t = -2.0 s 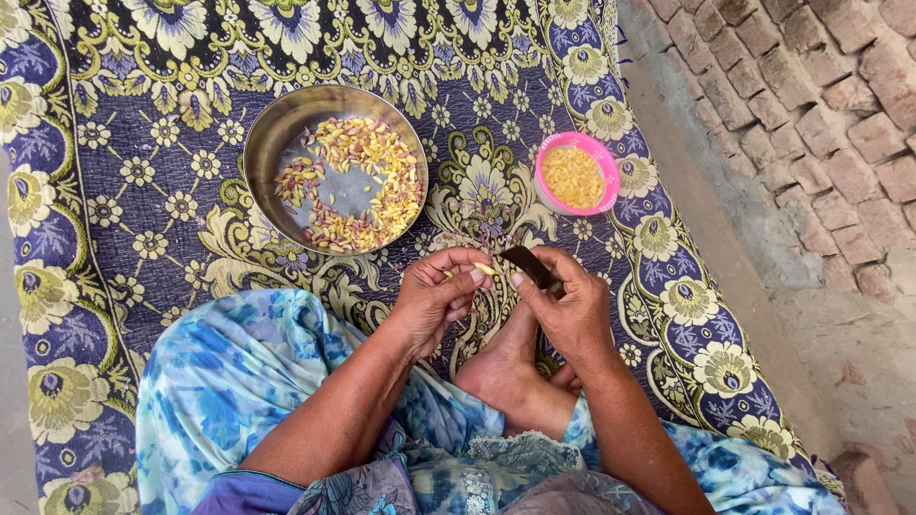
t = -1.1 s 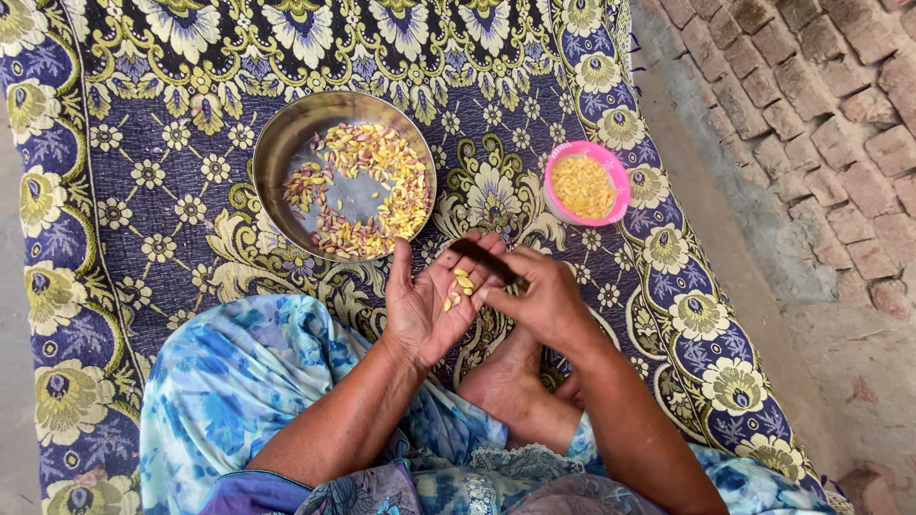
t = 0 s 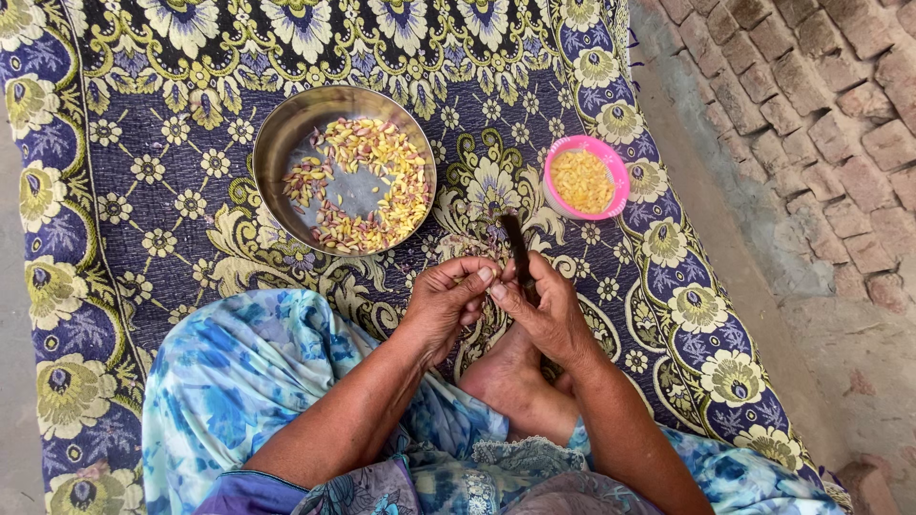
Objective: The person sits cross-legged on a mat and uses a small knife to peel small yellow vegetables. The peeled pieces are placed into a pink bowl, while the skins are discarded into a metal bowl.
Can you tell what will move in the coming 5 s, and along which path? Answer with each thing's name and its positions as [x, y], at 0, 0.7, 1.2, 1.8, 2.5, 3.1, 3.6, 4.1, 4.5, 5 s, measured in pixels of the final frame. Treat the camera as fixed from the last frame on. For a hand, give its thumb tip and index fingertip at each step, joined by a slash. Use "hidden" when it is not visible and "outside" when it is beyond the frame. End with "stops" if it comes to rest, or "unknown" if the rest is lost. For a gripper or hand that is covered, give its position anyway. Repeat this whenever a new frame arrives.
small dark-bladed knife: [518, 252] [502, 269] [540, 260] [507, 261] [529, 250] [484, 267] [538, 242] [507, 262] [504, 262] [537, 256]
small yellow clove: [492, 282] [500, 289] [486, 272] [471, 269] hidden hidden hidden hidden hidden hidden
small yellow clove: hidden hidden hidden hidden hidden [470, 279] [498, 269] [495, 276] [496, 278] [491, 266]
left hand: [489, 273]/[497, 272] [498, 286]/[500, 286] [479, 268]/[494, 261] [463, 267]/[469, 261] [470, 271]/[484, 275] [405, 234]/[496, 243] [483, 272]/[493, 269] [486, 272]/[492, 272] [496, 278]/[497, 278] [483, 267]/[493, 272]
right hand: [495, 290]/[500, 274] [506, 291]/[504, 306] [520, 282]/[526, 271] [518, 279]/[514, 286] [516, 275]/[518, 266] [483, 291]/[481, 269] [509, 270]/[511, 261] [502, 282]/[505, 283] [499, 280]/[502, 286] [523, 277]/[523, 268]

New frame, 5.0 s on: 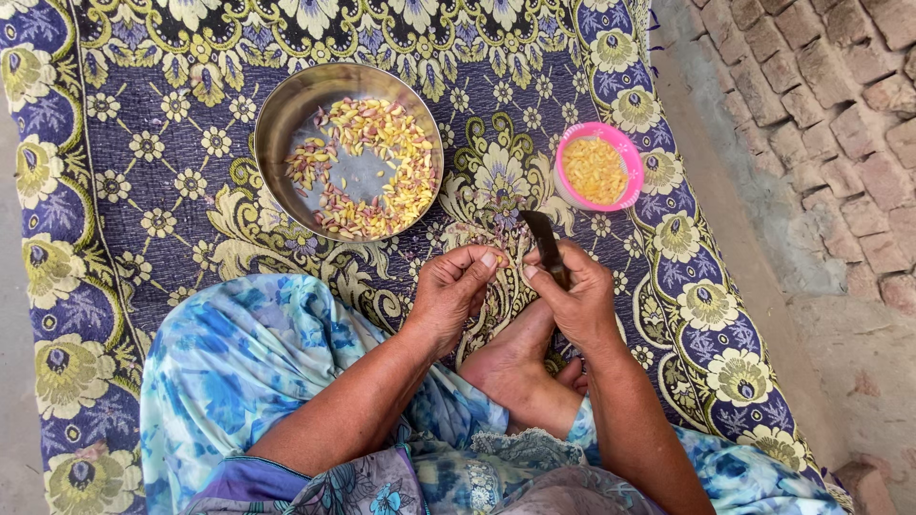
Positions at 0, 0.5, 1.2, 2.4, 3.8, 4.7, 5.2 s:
small dark-bladed knife: [547, 249] [524, 258] [599, 175] [522, 256] [537, 256] [514, 245] [520, 259]
left hand: [492, 258]/[502, 264] [483, 259]/[488, 283] [427, 231]/[499, 229] [503, 268]/[508, 265] [491, 256]/[489, 285] [407, 220]/[500, 215] [417, 219]/[511, 219]
right hand: [532, 270]/[532, 261] [505, 281]/[505, 260] [566, 201]/[567, 193] [512, 280]/[509, 270] [513, 278]/[512, 253] [535, 249]/[520, 259] [501, 275]/[506, 264]

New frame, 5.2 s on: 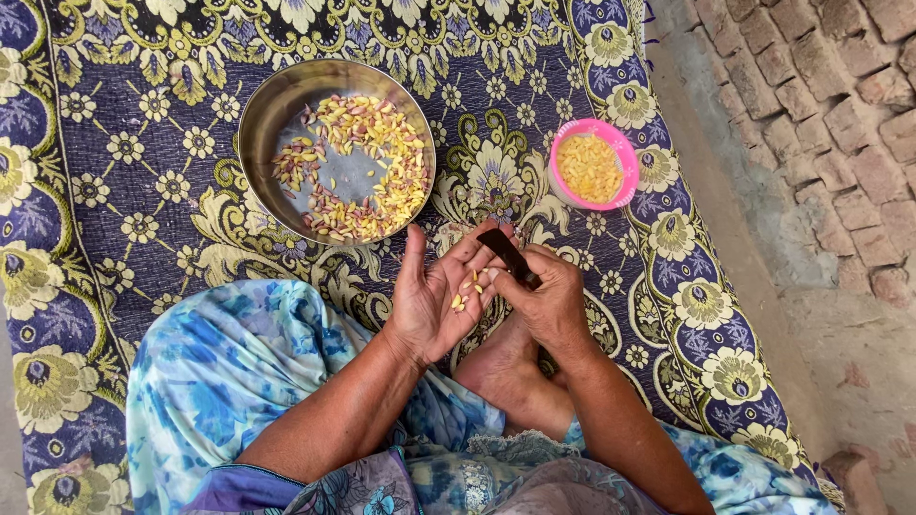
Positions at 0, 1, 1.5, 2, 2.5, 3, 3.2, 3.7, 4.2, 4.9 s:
small dark-bladed knife: [511, 257] [542, 252] [541, 260] [542, 275] [544, 258] [515, 269] [516, 268] [510, 269] [505, 282] [553, 271]
small yellow clove: [475, 276] [500, 274] [501, 281] [506, 283] [511, 285] [509, 283] [509, 282] [509, 286] [501, 294] [493, 277]
left hand: [406, 219]/[502, 218] [491, 279]/[493, 272] [490, 288]/[490, 279] [498, 288]/[499, 280] [501, 290]/[498, 284] [502, 285]/[505, 273] [497, 284]/[501, 278] [497, 291]/[500, 281] [498, 290]/[500, 283] [486, 274]/[491, 283]
right hand: [493, 274]/[497, 263] [514, 273]/[513, 262] [515, 293]/[515, 270] [517, 286]/[520, 271] [517, 286]/[517, 271] [520, 288]/[521, 266] [517, 288]/[527, 260] [514, 303]/[508, 290] [515, 300]/[507, 307] [518, 288]/[520, 261]

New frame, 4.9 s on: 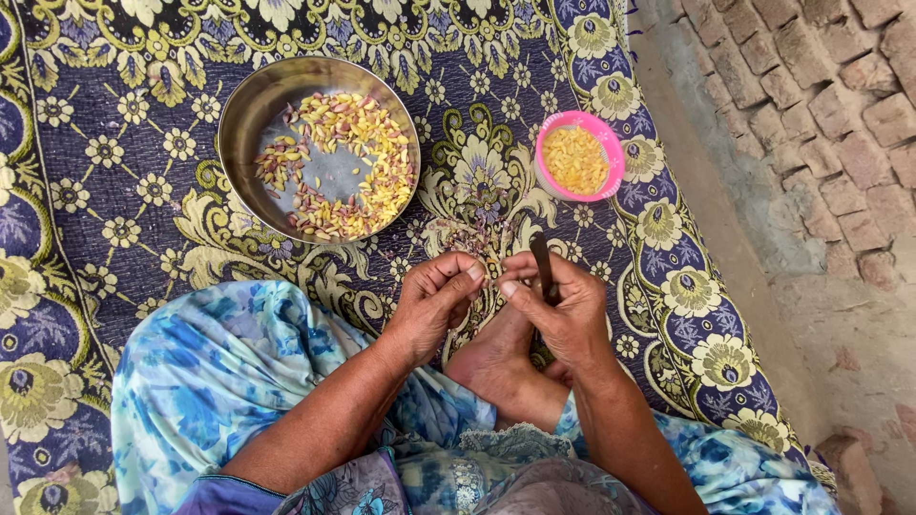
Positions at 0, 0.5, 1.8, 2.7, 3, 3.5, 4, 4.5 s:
small dark-bladed knife: [544, 267] [505, 253] [533, 279] [533, 262] [539, 252] [520, 272] [525, 270] [623, 162]
small yellow clove: [484, 275] [482, 256] [463, 259] [457, 258] [454, 258] [469, 262] [482, 280] hidden
left hand: [476, 271]/[481, 281] [470, 254]/[480, 265] [450, 255]/[458, 259] [448, 256]/[452, 260] [446, 254]/[452, 259] [458, 258]/[464, 258] [476, 277]/[480, 283] [425, 237]/[481, 240]
right hand: [509, 285]/[510, 257] [519, 272]/[511, 271] [539, 287]/[524, 266] [535, 273]/[514, 265] [519, 288]/[520, 260] [507, 281]/[508, 251] [492, 282]/[492, 270] [590, 181]/[597, 170]

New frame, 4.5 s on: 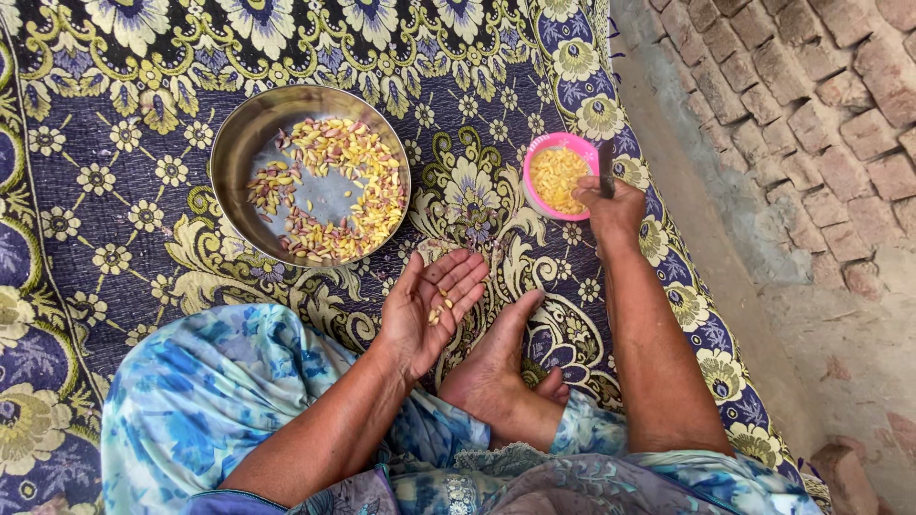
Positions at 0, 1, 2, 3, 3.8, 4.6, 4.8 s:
small dark-bladed knife: [605, 172] [484, 280] [522, 277] [530, 282] [528, 257] [502, 264] [492, 268]
small yellow clove: hidden [458, 299] [489, 285] [492, 290] [477, 282] stops
left hand: [413, 250]/[468, 251] [373, 240]/[473, 241] [481, 286]/[484, 280] [475, 288]/[489, 282] [471, 283]/[488, 286] [467, 280]/[479, 274] [471, 284]/[482, 278]
right hand: [575, 191]/[581, 180] [468, 293]/[461, 266] [498, 292]/[499, 277] [509, 290]/[506, 282] [513, 283]/[517, 258] [511, 289]/[500, 281] [499, 293]/[497, 292]

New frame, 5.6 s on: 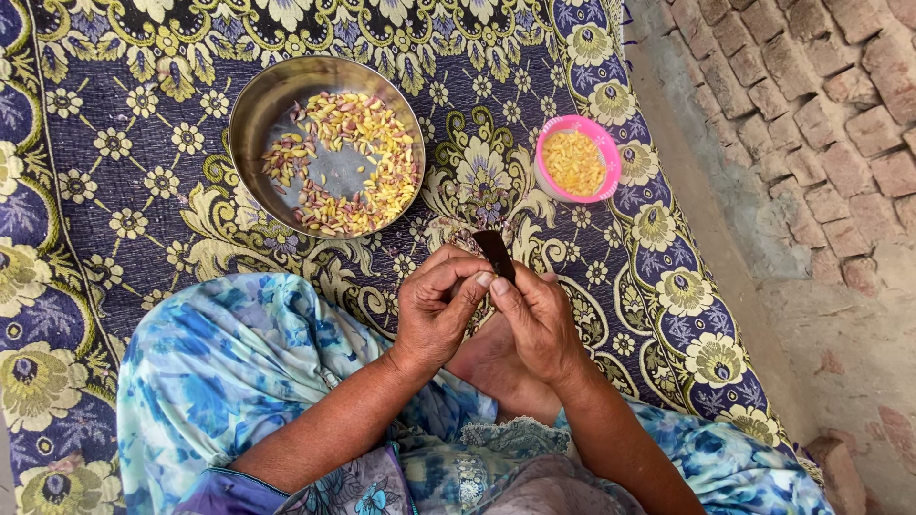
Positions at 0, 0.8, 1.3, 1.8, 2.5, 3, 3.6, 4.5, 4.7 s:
small dark-bladed knife: [497, 257] [545, 251] [523, 250] [601, 192] [520, 255] [509, 274] [546, 273] [512, 286] [512, 289]
handful of small yellow cloves: hidden hidden hidden [429, 294] [449, 300] [446, 310] hidden hidden hidden
small yellow clove: hidden hidden hidden hidden [467, 286] [485, 290] [514, 286] [511, 300] [510, 303]
left hand: [488, 279]/[490, 272] [481, 271]/[490, 261] [483, 277]/[488, 257] [418, 244]/[449, 236] [396, 225]/[482, 214] [415, 231]/[486, 228] [501, 296]/[499, 267] stops
right hand: [499, 282]/[488, 291] [522, 272]/[527, 258] [491, 282]/[492, 268] [577, 208]/[575, 207] [499, 282]/[498, 262] [491, 296]/[495, 280] [527, 293]/[540, 268] [509, 307]/[525, 296] [507, 306]/[523, 296]

